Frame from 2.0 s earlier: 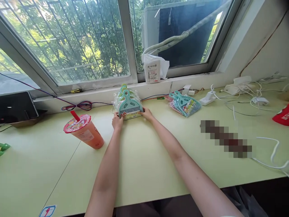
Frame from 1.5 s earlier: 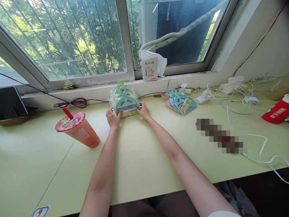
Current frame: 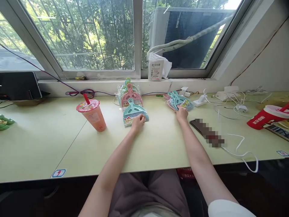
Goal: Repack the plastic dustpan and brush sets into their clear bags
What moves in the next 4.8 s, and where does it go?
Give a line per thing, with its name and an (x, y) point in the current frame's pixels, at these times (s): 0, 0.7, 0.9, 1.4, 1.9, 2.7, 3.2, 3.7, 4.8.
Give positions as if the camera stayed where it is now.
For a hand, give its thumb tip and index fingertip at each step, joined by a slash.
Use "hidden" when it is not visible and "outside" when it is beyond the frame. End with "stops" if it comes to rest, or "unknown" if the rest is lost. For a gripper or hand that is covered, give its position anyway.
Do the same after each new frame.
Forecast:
bagged teal dustpan and brush set: (135, 114) (132, 103) (133, 102) (137, 106) (139, 115) (148, 125) stops
teal plastic dustpan: (180, 102) (179, 103) (183, 101) (183, 102) (181, 103) (140, 108) (142, 110) (143, 112) (165, 101)
teal hand brush: (180, 102) (180, 103) (183, 101) (184, 102) (182, 103) (141, 108) (143, 111) (144, 112) (167, 102)
colorful paper label card: (185, 105) hidden hidden hidden hidden (148, 110) (148, 113) (150, 115) (170, 105)
clear plastic bag: (181, 102) (180, 103) (183, 102) (183, 103) (182, 104) (141, 108) (142, 110) (142, 111) (125, 100)
left hand: (143, 118)/(146, 119) (137, 107)/(139, 110) (139, 108)/(140, 111) (136, 109)/(139, 114) (146, 122)/(145, 127) (139, 111)/(145, 110) (134, 110)/(139, 110) (135, 110)/(140, 110) (118, 108)/(117, 106)
right hand: (176, 111)/(177, 106) (180, 111)/(177, 107) (186, 108)/(183, 104) (188, 109)/(185, 106) (181, 109)/(181, 105) (143, 119)/(138, 113) (153, 113)/(154, 112) (152, 114)/(154, 111) (172, 106)/(175, 103)

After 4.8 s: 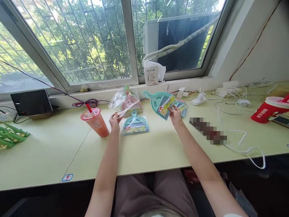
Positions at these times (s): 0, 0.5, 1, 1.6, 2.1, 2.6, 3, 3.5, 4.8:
teal plastic dustpan: (161, 103) (158, 106) (144, 113) (138, 116) (145, 119) (139, 122) (140, 122) (137, 118) (151, 118)
teal hand brush: (163, 104) (159, 106) (145, 113) (139, 116) (154, 121) (171, 129) (172, 129) (164, 131) (151, 121)
colorful paper label card: (167, 107) (164, 108) (151, 115) (166, 109) (166, 114) stops
clear plastic bag: (124, 105) (114, 105) (120, 119) stops
left hand: (118, 114)/(117, 112) (119, 115)/(113, 110) (139, 115)/(136, 112) (130, 115)/(129, 112) (140, 117)/(139, 113) (130, 115)/(130, 119) (131, 117)/(128, 118) (126, 113)/(126, 111) (145, 119)/(146, 119)
right hand: (168, 107)/(171, 104) (165, 109)/(168, 106) (152, 115)/(152, 112) (162, 111)/(161, 110) (150, 118)/(152, 117) (168, 119)/(172, 118) (172, 121)/(171, 120) (161, 121)/(160, 120) (155, 111)/(153, 110)

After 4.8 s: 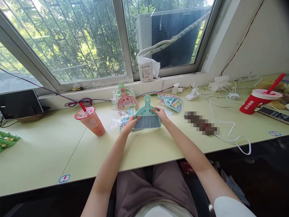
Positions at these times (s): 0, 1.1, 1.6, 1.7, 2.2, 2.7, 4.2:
teal plastic dustpan: (148, 115) (134, 108) (137, 111) (137, 111) (140, 110) (139, 107) (144, 107)
teal hand brush: (148, 118) (136, 110) (138, 112) (138, 113) (140, 110) (139, 108) (145, 107)
colorful paper label card: (168, 112) (154, 118) (156, 108) (148, 109) (142, 114) (141, 113) (149, 111)
left hand: (142, 116)/(142, 116) (127, 110)/(128, 110) (129, 111)/(130, 110) (130, 111)/(132, 111) (131, 111)/(133, 109) (137, 114)/(133, 108) (133, 111)/(131, 109)
right hand: (151, 107)/(149, 107) (156, 119)/(156, 116) (157, 107)/(154, 107) (150, 111)/(148, 111) (146, 117)/(138, 114) (144, 118)/(139, 111) (150, 112)/(151, 110)

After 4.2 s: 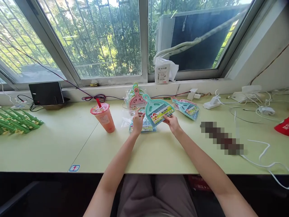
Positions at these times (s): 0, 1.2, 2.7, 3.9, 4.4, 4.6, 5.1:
teal plastic dustpan: (157, 110) (166, 108) (153, 119) (153, 111) (154, 110) (154, 110) (158, 111)
teal hand brush: (158, 110) (166, 108) (153, 119) (153, 111) (154, 110) (154, 110) (159, 112)
colorful paper label card: (162, 115) (169, 113) (161, 121) (157, 117) (158, 117) (158, 117) (161, 120)
clear plastic bag: (126, 122) (149, 123) (131, 107) (150, 106) (153, 108) (154, 109) (158, 111)
left hand: (145, 113)/(143, 110) (149, 120)/(149, 115) (130, 112)/(131, 111) (146, 112)/(147, 110) (152, 117)/(150, 111) (152, 117)/(149, 111) (156, 120)/(152, 110)
right hand: (162, 115)/(164, 114) (170, 113)/(172, 113) (163, 120)/(162, 118) (159, 117)/(160, 116) (160, 117)/(162, 115) (162, 113)/(162, 114) (168, 111)/(165, 114)

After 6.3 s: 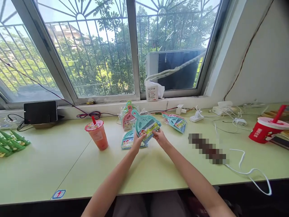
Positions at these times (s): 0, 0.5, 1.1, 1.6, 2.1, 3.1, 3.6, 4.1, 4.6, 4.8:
colorful paper label card: (150, 131) (149, 133) (152, 130) (149, 129) (144, 129) (151, 128) (148, 128) (147, 131) stops
right hand: (151, 131)/(154, 128) (152, 129)/(153, 128) (154, 129)/(155, 127) (152, 128)/(151, 131) (156, 128)/(154, 127) (159, 129)/(159, 127) (157, 129)/(157, 127) (155, 129)/(154, 126) (152, 130)/(153, 128) (151, 130)/(154, 128)

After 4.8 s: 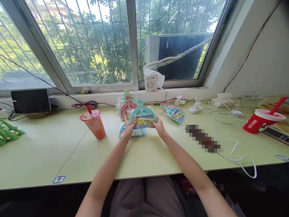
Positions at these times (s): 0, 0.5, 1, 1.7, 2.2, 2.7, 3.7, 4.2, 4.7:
teal plastic dustpan: (143, 115) (151, 115) (148, 117) (149, 117) (147, 118) (148, 118) (160, 120) stops
teal hand brush: (144, 116) (152, 117) (148, 118) (149, 118) (147, 119) (149, 119) (160, 121) stops
colorful paper label card: (144, 122) (151, 122) (149, 124) (150, 123) (149, 124) (150, 124) (162, 124) stops
clear plastic bag: (143, 116) (151, 117) (148, 118) (149, 118) (147, 119) (149, 119) (160, 121) stops
left hand: (137, 120)/(129, 113) (145, 124)/(144, 120) (143, 124)/(142, 121) (145, 127)/(142, 123) (143, 127)/(141, 123) unknown
right hand: (149, 120)/(152, 118) (157, 123)/(156, 120) (155, 122)/(154, 121) (155, 120)/(156, 120) (157, 121)/(156, 117) (157, 123)/(158, 116) (149, 128)/(147, 124) (143, 131)/(142, 132) (145, 129)/(143, 130)

